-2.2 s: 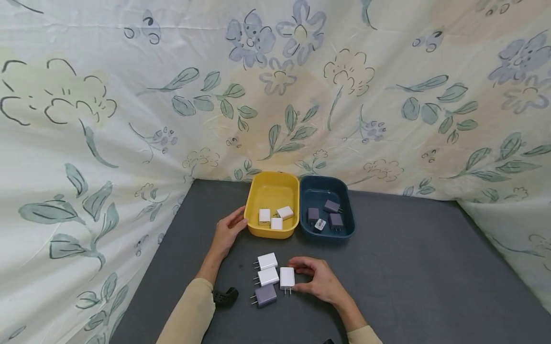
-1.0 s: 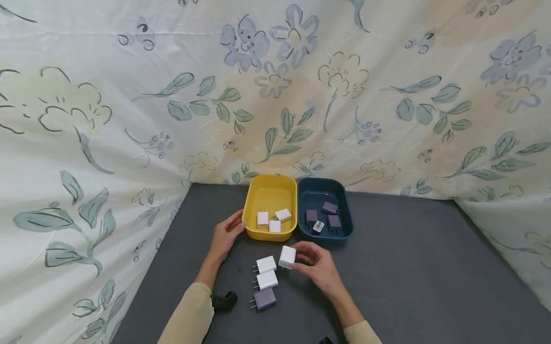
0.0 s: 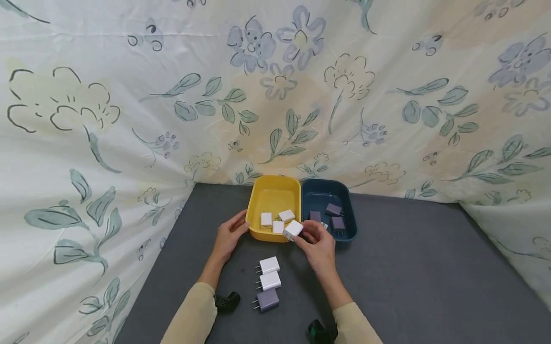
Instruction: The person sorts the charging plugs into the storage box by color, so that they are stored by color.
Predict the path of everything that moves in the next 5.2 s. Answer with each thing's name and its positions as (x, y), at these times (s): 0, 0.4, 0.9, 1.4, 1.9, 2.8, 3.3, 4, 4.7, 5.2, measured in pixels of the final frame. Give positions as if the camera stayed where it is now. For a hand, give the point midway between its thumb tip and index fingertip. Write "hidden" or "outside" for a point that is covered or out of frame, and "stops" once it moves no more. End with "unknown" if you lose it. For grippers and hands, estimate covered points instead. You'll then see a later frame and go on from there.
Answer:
right hand: (300, 230) (302, 222) (309, 216) (308, 224) (304, 231) (296, 239) (286, 250) (280, 257) (275, 263) (278, 263)

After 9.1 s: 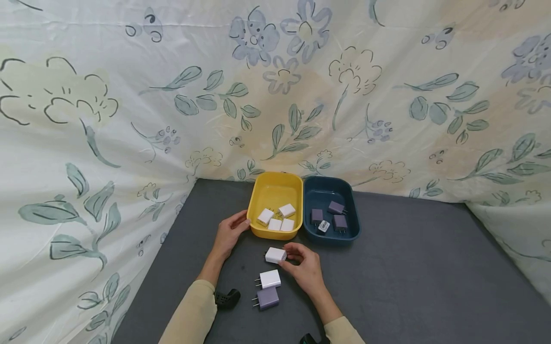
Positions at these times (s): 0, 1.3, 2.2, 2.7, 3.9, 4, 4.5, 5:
white charging plug: (275, 255) (276, 251) (274, 232) (273, 219) (268, 212) stops
right hand: (283, 255) (284, 251) (283, 233) (283, 221) (289, 222) (289, 224) (284, 234) (279, 247)

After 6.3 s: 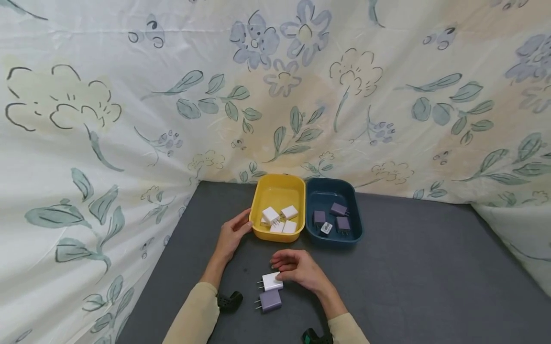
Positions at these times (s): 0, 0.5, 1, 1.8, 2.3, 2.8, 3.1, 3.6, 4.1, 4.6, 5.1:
white charging plug: (272, 281) (272, 281) (272, 281) (272, 279) (272, 276) (271, 274) (273, 268) (275, 254) (281, 236) (285, 225) (288, 216)
right hand: (275, 269) (275, 277) (276, 279) (276, 277) (277, 272) (277, 270) (279, 265) (283, 253) (289, 235) (292, 224) (294, 217)

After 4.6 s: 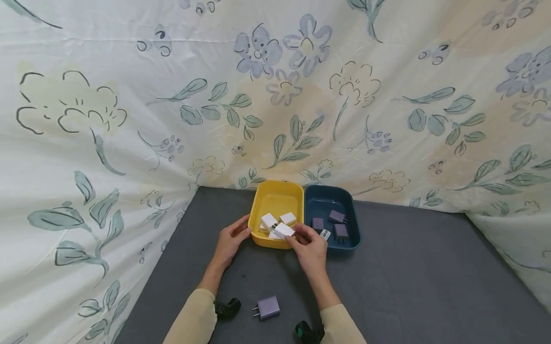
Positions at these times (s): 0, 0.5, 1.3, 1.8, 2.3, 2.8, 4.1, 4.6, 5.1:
white charging plug: (284, 231) (287, 223) (289, 208) (290, 228) stops
right hand: (291, 231) (293, 224) (297, 209) (302, 210) (295, 222) (289, 233) (276, 265) (274, 272) (271, 288)

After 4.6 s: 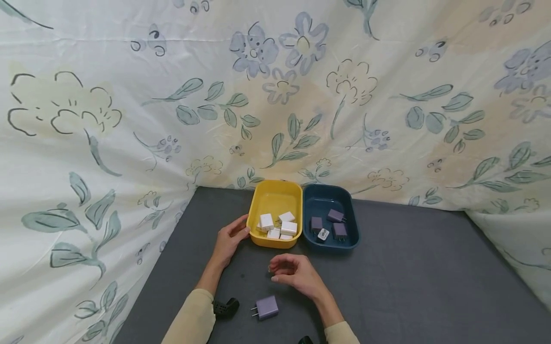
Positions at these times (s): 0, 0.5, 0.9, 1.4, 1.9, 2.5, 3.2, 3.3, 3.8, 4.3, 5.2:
purple charging plug: (267, 307) (267, 307) (266, 307) (265, 305) (265, 305) (267, 291) (270, 283) (270, 277) (281, 260) (291, 247) (320, 227)
right hand: (273, 271) (270, 287) (269, 297) (269, 298) (271, 297) (274, 284) (278, 275) (279, 272) (292, 256) (302, 245) (331, 227)

